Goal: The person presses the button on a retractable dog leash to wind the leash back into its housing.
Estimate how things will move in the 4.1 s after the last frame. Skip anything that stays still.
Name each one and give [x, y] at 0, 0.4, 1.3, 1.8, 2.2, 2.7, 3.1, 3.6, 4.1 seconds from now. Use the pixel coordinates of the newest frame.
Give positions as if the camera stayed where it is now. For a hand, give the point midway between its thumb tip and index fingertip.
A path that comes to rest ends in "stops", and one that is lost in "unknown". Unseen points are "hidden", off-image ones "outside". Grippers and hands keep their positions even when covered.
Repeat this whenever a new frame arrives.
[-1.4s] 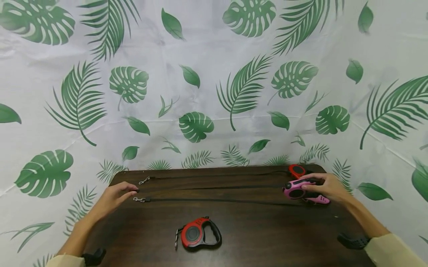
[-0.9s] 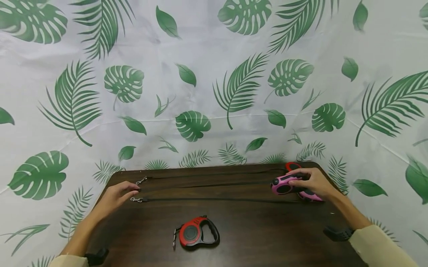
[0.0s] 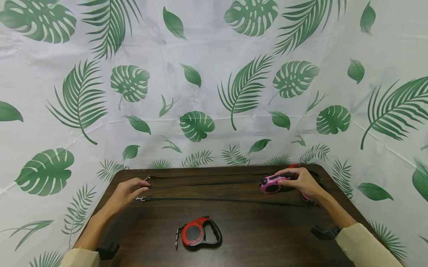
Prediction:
pink retractable dog leash: [276, 184] [270, 184] [257, 186] [246, 188] [240, 189] [233, 189] [229, 190] [227, 191] [226, 192]
left hand: [150, 188] [152, 188] [166, 191] [175, 190] [182, 190] [189, 190] [197, 190] [205, 192] [209, 192]
right hand: [279, 178] [274, 178] [259, 181] [249, 183] [243, 183] [236, 184] [232, 185] [230, 186] [229, 187]

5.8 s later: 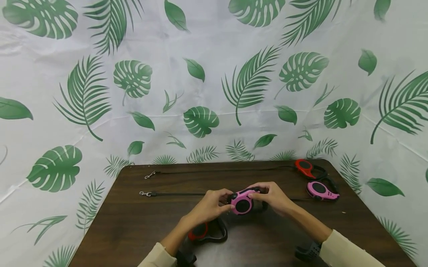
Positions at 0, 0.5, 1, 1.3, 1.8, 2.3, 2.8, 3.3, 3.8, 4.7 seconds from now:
pink retractable dog leash: [247, 202] [252, 213] [253, 216] [253, 218] [252, 221] stops
left hand: [236, 201] [242, 212] [243, 214] [242, 216] [241, 220] [241, 219] [236, 211] [214, 201] [189, 194] [159, 191]
right hand: [249, 193] [253, 202] [254, 207] [253, 209] [253, 212] [253, 212] [258, 206] [271, 199] [286, 196] [320, 188]

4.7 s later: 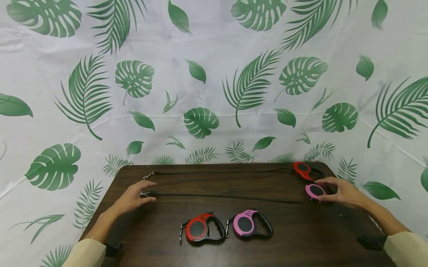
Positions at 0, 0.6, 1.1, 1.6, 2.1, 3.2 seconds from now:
right hand: [318, 190] [322, 193] [322, 196] [323, 198] [323, 198] [324, 189]

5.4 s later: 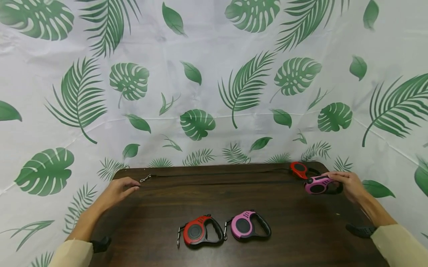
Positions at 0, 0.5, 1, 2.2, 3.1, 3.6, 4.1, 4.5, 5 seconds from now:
pink retractable dog leash: [322, 185] [323, 185] [319, 183] [300, 181] [281, 180] [272, 180] [263, 180] [256, 180] [247, 181]
left hand: [141, 187] [142, 187] [142, 187] [155, 185] [167, 184] [171, 184] [173, 185] [178, 184] [183, 184]

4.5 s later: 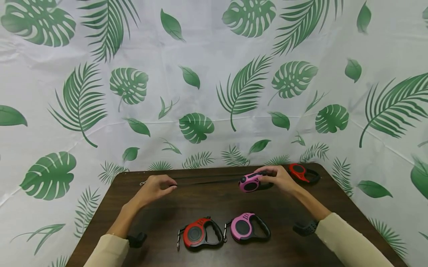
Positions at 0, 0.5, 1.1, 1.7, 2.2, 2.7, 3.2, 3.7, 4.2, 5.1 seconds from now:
pink retractable dog leash: [255, 182] [246, 182] [236, 183] [228, 184] [222, 187] [218, 188] [217, 187] [215, 188] [208, 193] [203, 199]
left hand: [177, 187] [183, 186] [189, 186] [195, 186] [199, 187] [202, 189] [204, 187] [204, 188] [200, 191] [194, 197]
right hand: [259, 175] [250, 175] [240, 176] [232, 178] [225, 180] [221, 181] [220, 180] [218, 179] [212, 183] [207, 192]

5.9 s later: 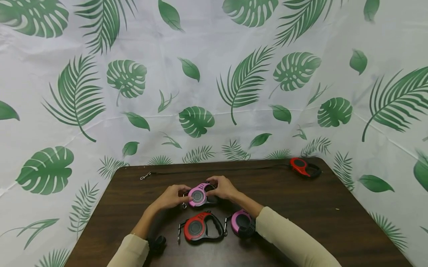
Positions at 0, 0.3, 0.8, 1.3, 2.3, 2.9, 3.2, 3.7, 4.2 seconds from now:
left hand: [194, 195] [195, 195] [192, 194] [179, 186] [158, 179] stops
right hand: [208, 188] [208, 189] [212, 190] [224, 183] [259, 177] [285, 172] [296, 171] [301, 173] [302, 174]

